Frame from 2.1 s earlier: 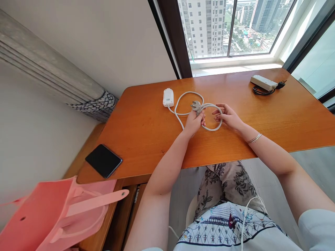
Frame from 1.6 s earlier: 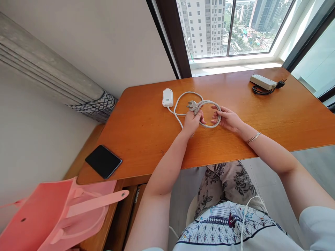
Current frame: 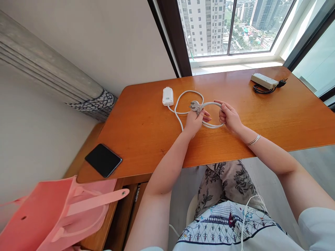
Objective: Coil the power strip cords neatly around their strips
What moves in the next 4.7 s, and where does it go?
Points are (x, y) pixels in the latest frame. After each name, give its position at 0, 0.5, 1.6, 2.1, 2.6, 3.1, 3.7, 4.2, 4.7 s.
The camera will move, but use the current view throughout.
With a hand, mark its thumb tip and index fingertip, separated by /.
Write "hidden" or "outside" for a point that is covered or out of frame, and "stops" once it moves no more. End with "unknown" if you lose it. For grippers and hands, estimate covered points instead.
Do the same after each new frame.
left hand: (207, 108)/(204, 111) (209, 106)/(206, 109) (207, 102)/(201, 111) (177, 97)/(180, 105) (181, 97)/(184, 104) (188, 98)/(189, 106) (198, 105)/(196, 109) (204, 107)/(198, 112) unknown
right hand: (219, 102)/(213, 102) (218, 102)/(213, 104) (218, 104)/(214, 105) (205, 137)/(195, 130) (212, 118)/(210, 118) (213, 112)/(214, 105) (216, 108)/(214, 103) (212, 112)/(211, 104) (211, 113)/(209, 105)

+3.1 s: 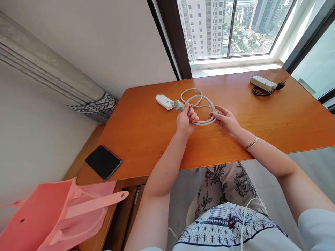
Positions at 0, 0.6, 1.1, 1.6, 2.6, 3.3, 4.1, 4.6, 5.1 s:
white power strip with blue sockets and grey cord: (165, 102) (166, 102) (165, 103) (165, 102) (167, 100) (165, 102) (154, 109) (158, 116) (157, 113)
left hand: (189, 101)/(190, 108) (198, 107)/(197, 111) (204, 109)/(198, 114) unknown
right hand: (213, 114)/(214, 107) (216, 110)/(214, 105) (212, 114)/(211, 106) (211, 115)/(209, 107) (212, 117)/(208, 109) (208, 121)/(200, 120) (208, 140)/(206, 133) (214, 115)/(219, 121) (216, 107)/(218, 112)

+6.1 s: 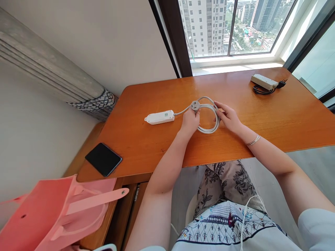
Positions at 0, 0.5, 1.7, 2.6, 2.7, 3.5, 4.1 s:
white power strip with blue sockets and grey cord: (160, 118) (158, 118) (171, 124) (197, 139) (204, 144) (216, 99) (222, 90)
left hand: (201, 111)/(198, 111) (203, 111)/(201, 99) (194, 97)/(195, 105) (183, 96)/(181, 104) (184, 97)/(180, 104) (193, 103)/(192, 107) (194, 104)/(191, 108)
right hand: (213, 113)/(211, 102) (217, 118)/(211, 107) (205, 130)/(198, 122) (206, 128)/(201, 114) (209, 124)/(204, 114) (210, 121)/(209, 118) (213, 110)/(213, 111)

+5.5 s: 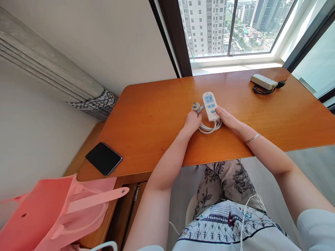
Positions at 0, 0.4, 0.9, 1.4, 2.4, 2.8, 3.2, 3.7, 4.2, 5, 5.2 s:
white power strip with blue sockets and grey cord: (210, 107) (213, 110) (217, 105) (215, 108) (215, 111) (215, 112) (216, 111) (215, 112) stops
left hand: (201, 112)/(201, 109) (202, 114)/(202, 111) (204, 115)/(205, 112) (204, 115)/(205, 112) (201, 111)/(204, 106) (205, 112)/(205, 104) (206, 114)/(208, 107) (204, 124)/(206, 105) (207, 122)/(201, 103) stops

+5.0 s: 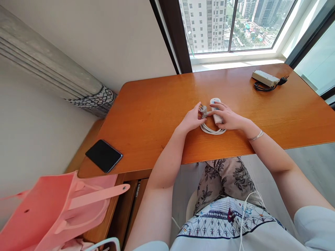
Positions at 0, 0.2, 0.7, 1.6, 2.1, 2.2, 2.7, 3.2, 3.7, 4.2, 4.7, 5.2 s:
white power strip with blue sockets and grey cord: (216, 112) (216, 112) (218, 113) (219, 113) (221, 111) (220, 111) (222, 113) (226, 111) (264, 107) (293, 106) (295, 107) (295, 107)
left hand: (206, 119)/(201, 103) (206, 120)/(202, 103) (206, 120)/(203, 103) (208, 116)/(197, 100) (195, 100)/(191, 96) (196, 100)/(192, 97) (198, 102)/(195, 98) (201, 105)/(197, 99) (202, 106)/(198, 100) (202, 108)/(198, 102) (203, 109)/(199, 102) (202, 110)/(200, 104)
right hand: (219, 124)/(207, 116) (219, 125)/(208, 120) (216, 129)/(208, 123) (210, 129)/(208, 122) (201, 136)/(206, 130) (203, 133)/(205, 130) (200, 130)/(204, 124) (210, 127)/(210, 126) (248, 123)/(246, 118) (276, 120)/(275, 114) (257, 122)/(257, 116) (213, 114)/(211, 109)

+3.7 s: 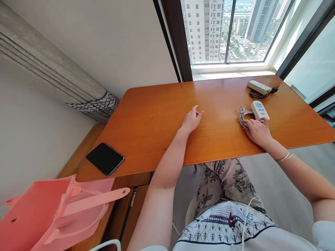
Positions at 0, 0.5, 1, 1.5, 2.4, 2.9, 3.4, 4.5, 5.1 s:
white power strip with blue sockets and grey cord: (259, 112) (284, 111) stops
left hand: (202, 111)/(198, 106) (203, 113)/(199, 107) (203, 114)/(199, 108) (202, 114)/(200, 110) (203, 117)/(203, 115) stops
right hand: (245, 127)/(243, 123) (270, 124)/(269, 119) (253, 126)/(253, 120) (212, 119)/(210, 114) (217, 122)/(215, 119) (217, 123)/(215, 119) (217, 123)/(215, 119) (216, 123)/(215, 119) (230, 135)/(225, 129)

